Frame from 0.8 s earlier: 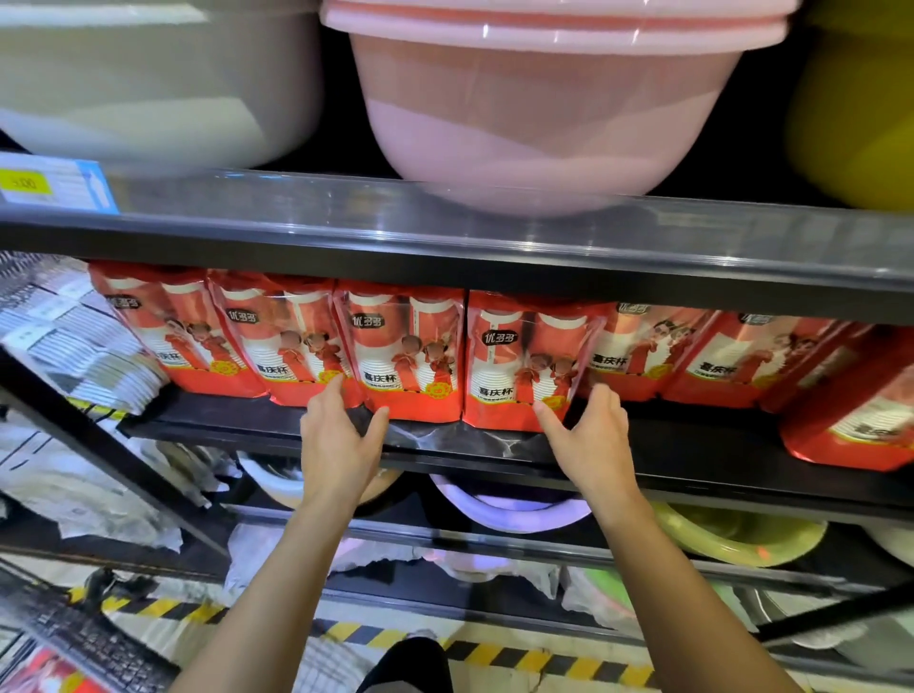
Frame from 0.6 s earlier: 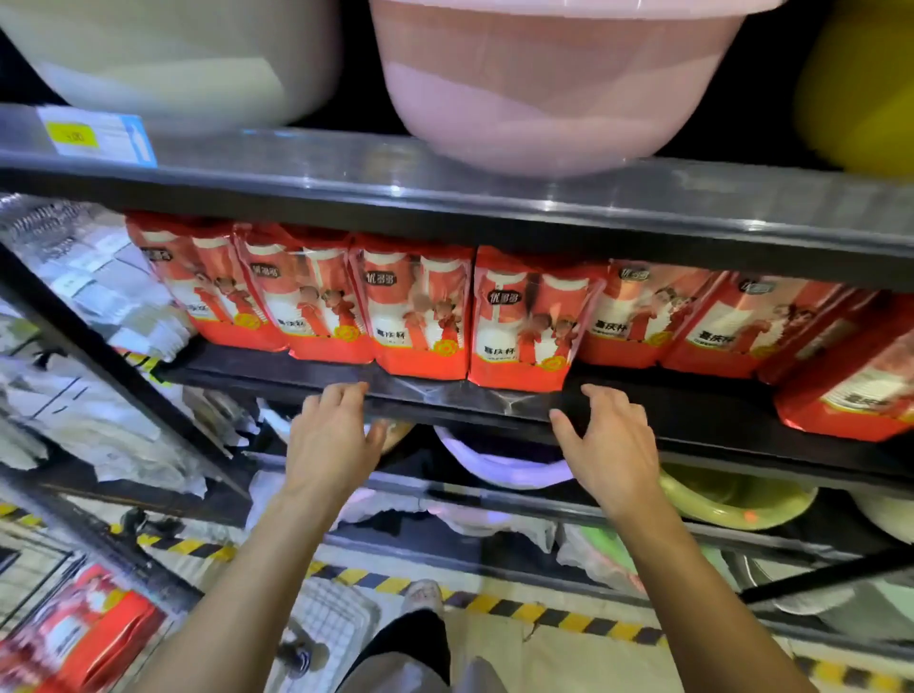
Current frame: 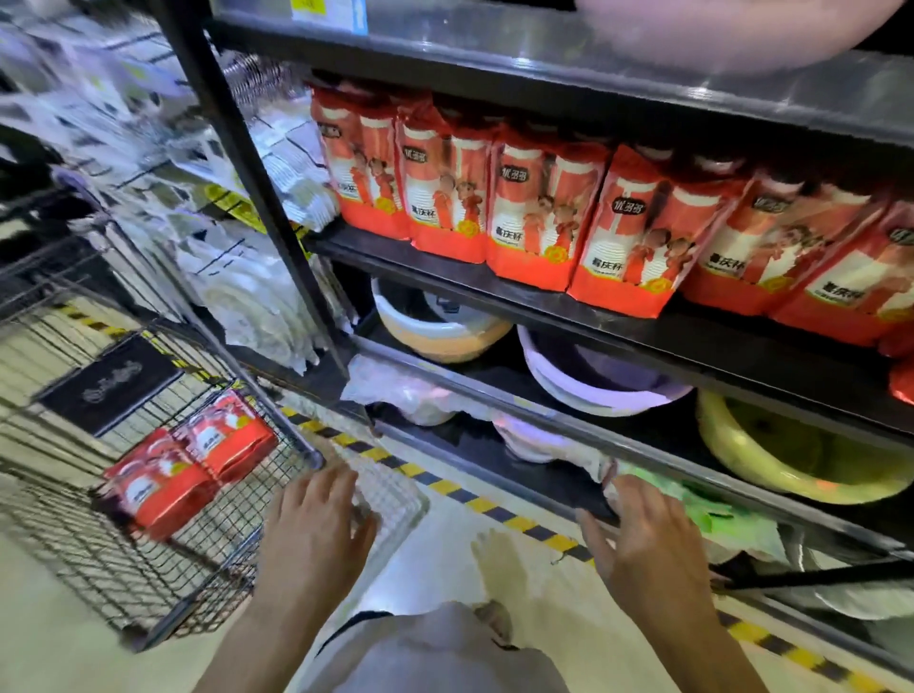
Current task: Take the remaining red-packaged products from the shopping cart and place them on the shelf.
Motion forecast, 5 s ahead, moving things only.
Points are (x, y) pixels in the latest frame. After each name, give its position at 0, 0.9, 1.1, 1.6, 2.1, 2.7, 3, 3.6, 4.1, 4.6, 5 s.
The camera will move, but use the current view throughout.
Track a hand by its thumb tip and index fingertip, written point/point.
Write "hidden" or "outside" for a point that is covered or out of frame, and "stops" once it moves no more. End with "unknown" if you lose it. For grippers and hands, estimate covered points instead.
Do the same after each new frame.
red pack of paper cups: (161, 483) (161, 483) (161, 483) (161, 483) (161, 486) (160, 482) (141, 476) (44, 475) (102, 433) (467, 384) (687, 373)
red pack of paper cups: (226, 436) (226, 436) (226, 436) (226, 436) (226, 435) (229, 440) (215, 431) (185, 426) (314, 421) (697, 473) outside
left hand: (371, 525)/(346, 495) outside outside (105, 477)/(83, 486) (165, 480)/(129, 514) (160, 469)/(144, 505) (140, 465)/(122, 500) (23, 499)/(2, 511) (79, 494)/(36, 478) (484, 451)/(416, 410) (745, 445)/(639, 373)
right hand: (584, 527)/(617, 499) (231, 568)/(294, 527) (193, 502)/(236, 484) (157, 420)/(185, 398) (205, 437)/(242, 403) (197, 444)/(251, 416) (188, 435)/(232, 409) (129, 449)/(213, 403) (271, 459)/(354, 411) (684, 506)/(759, 480) outside

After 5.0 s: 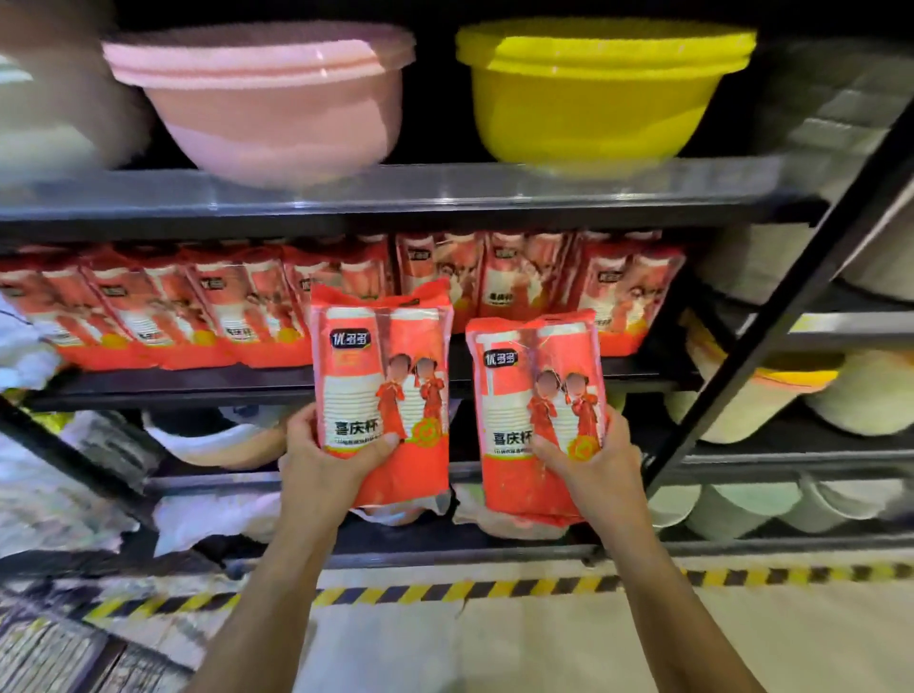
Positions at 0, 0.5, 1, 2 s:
red pack of paper cups: (383, 396) (423, 331) (434, 316) (431, 310)
red pack of paper cups: (538, 416) (554, 348) (538, 316) (529, 307)
left hand: (397, 435)/(336, 410) (437, 357)/(397, 339) (444, 343)/(401, 326) (436, 333)/(395, 324)
right hand: (529, 439)/(582, 405) (545, 362)/(565, 351) (528, 338)/(562, 317) (524, 325)/(565, 313)

